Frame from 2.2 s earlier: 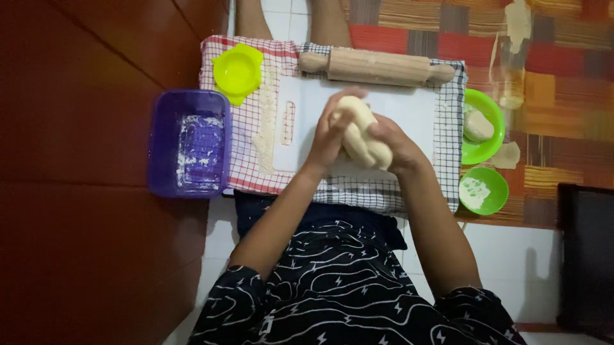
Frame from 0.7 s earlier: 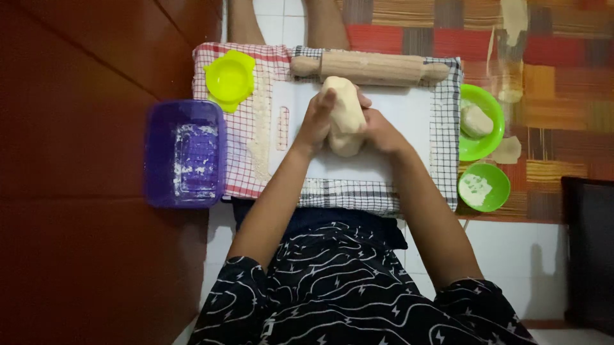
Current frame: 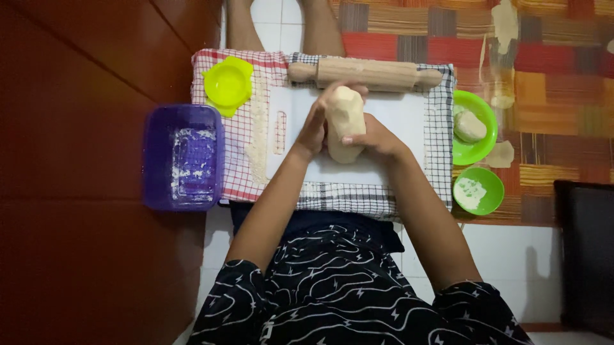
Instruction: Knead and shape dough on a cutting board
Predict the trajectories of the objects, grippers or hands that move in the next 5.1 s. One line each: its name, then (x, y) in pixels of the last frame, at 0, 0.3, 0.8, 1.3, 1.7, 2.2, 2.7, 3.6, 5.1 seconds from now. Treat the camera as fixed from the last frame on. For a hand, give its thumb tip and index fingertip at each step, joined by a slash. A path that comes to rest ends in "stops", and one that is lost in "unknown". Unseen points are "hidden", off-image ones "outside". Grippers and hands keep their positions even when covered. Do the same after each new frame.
large pale yellow dough log: (345, 124) (344, 116) (331, 121) (339, 125) (343, 130) (356, 133) (352, 132) (346, 131) (347, 131)
left hand: (319, 95)/(353, 73) (346, 102)/(335, 79) (333, 108)/(327, 102) (339, 106)/(350, 108) (349, 122)/(348, 108) (362, 127)/(353, 100) (361, 140)/(347, 104) (336, 129)/(338, 109) (334, 124)/(340, 113)
right hand: (339, 144)/(334, 126) (351, 125)/(334, 110) (384, 87)/(354, 102) (379, 88)/(361, 85) (493, 90)/(489, 79) (458, 189)/(468, 197) (458, 195)/(465, 200) (397, 124)/(396, 117) (348, 178)/(350, 147)

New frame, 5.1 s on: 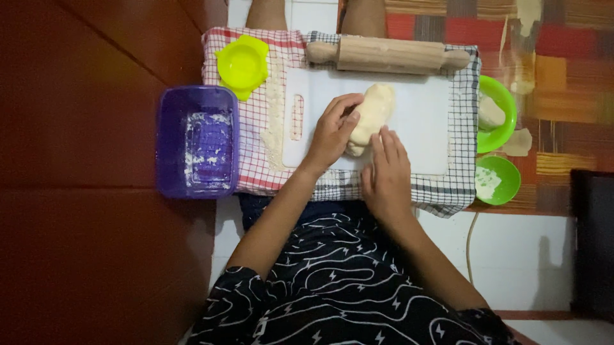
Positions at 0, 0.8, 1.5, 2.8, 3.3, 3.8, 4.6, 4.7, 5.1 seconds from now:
right hand: (370, 167)/(373, 135) (385, 162)/(379, 138) (366, 175)/(355, 151) (398, 130)/(385, 107) (407, 113)/(394, 90) (395, 109)/(380, 90) (405, 127)/(387, 109) (401, 135)/(388, 111) (399, 151)/(386, 130)

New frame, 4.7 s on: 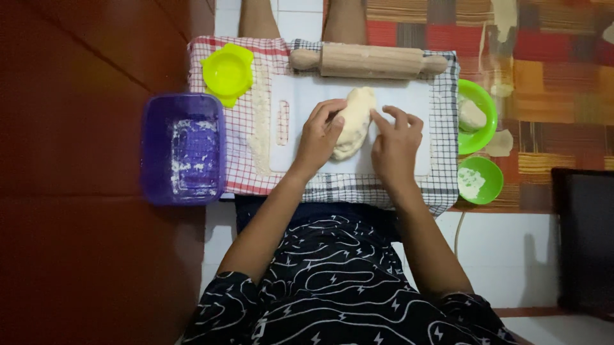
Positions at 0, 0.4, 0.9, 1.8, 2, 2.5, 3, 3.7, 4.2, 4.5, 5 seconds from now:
left hand: (342, 115)/(346, 104) (341, 116)/(346, 105) (342, 115)/(346, 106) (341, 116)/(346, 105) (335, 108)/(346, 103) (315, 105)/(330, 96) (318, 104)/(332, 97) (320, 106)/(334, 100) (320, 105)/(334, 101) (322, 106)/(336, 102) (326, 106)/(339, 102)
right hand: (385, 138)/(372, 115) (384, 154)/(370, 133) (371, 167)/(356, 144) (353, 172)/(337, 154) (364, 165)/(349, 146) (373, 139)/(335, 125) (360, 138)/(343, 122) (346, 162)/(339, 131) (337, 161)/(334, 129) (342, 172)/(328, 126) (344, 145)/(346, 112)

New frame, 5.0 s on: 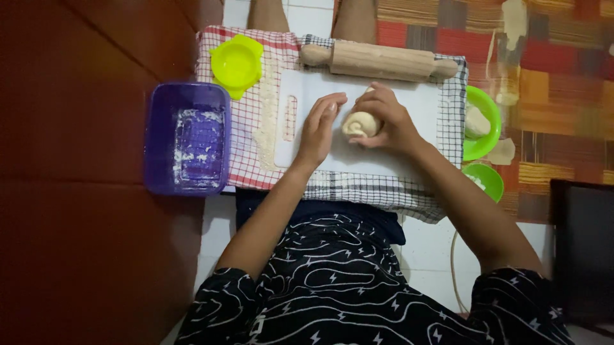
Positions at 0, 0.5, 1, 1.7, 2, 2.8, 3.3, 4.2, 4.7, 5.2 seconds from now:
large pale yellow dough log: (363, 120) (369, 116) (412, 97) (362, 130) (364, 131) (372, 128) (362, 123) stops
left hand: (333, 103)/(346, 100) (334, 103)/(346, 101) (337, 102)/(348, 97) (348, 111)/(353, 113) (355, 119)/(360, 113) (374, 114)/(373, 100) (398, 121)/(387, 119) (295, 72)/(293, 83) (267, 95)/(264, 87) (267, 92)/(266, 93)
right hand: (349, 143)/(352, 110) (353, 140)/(360, 101) (468, 84)/(420, 60) (392, 98)/(382, 101) (387, 103)/(382, 108) (407, 86)/(405, 85) (370, 77)/(366, 70) (364, 87)/(363, 92) (367, 86)/(366, 95) (369, 86)/(366, 95)

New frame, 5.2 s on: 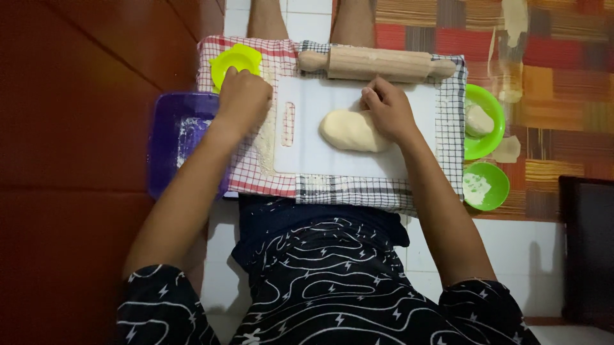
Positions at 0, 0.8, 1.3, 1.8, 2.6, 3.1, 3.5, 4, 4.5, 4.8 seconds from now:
left hand: (266, 99)/(264, 100) (257, 103)/(255, 95) (264, 99)/(253, 96) (264, 105)/(250, 97) (263, 105)/(256, 103) (257, 104)/(261, 100) (254, 106)/(259, 102) (260, 168)/(259, 171) (271, 204)/(255, 213) (264, 197)/(255, 215)
right hand: (366, 90)/(364, 99) (365, 91)/(363, 99) (365, 90)/(363, 99) (365, 90)/(364, 99) (417, 69)/(419, 73) (409, 73)/(409, 78) (404, 75)/(404, 78) stops

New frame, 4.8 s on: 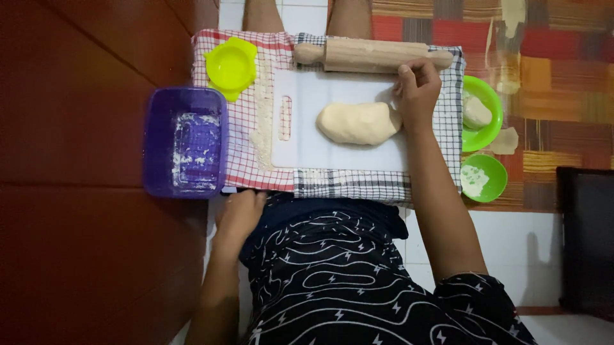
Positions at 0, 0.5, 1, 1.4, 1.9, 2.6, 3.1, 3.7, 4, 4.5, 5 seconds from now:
left hand: (264, 193)/(255, 211) (279, 197)/(269, 215) (276, 203)/(268, 213) (252, 121)/(242, 121) (264, 102)/(254, 100) (275, 112)/(259, 114) (271, 108)/(261, 106) (284, 138)/(283, 127) (286, 132)/(285, 130) (262, 108)/(259, 111) (327, 128)/(320, 125)

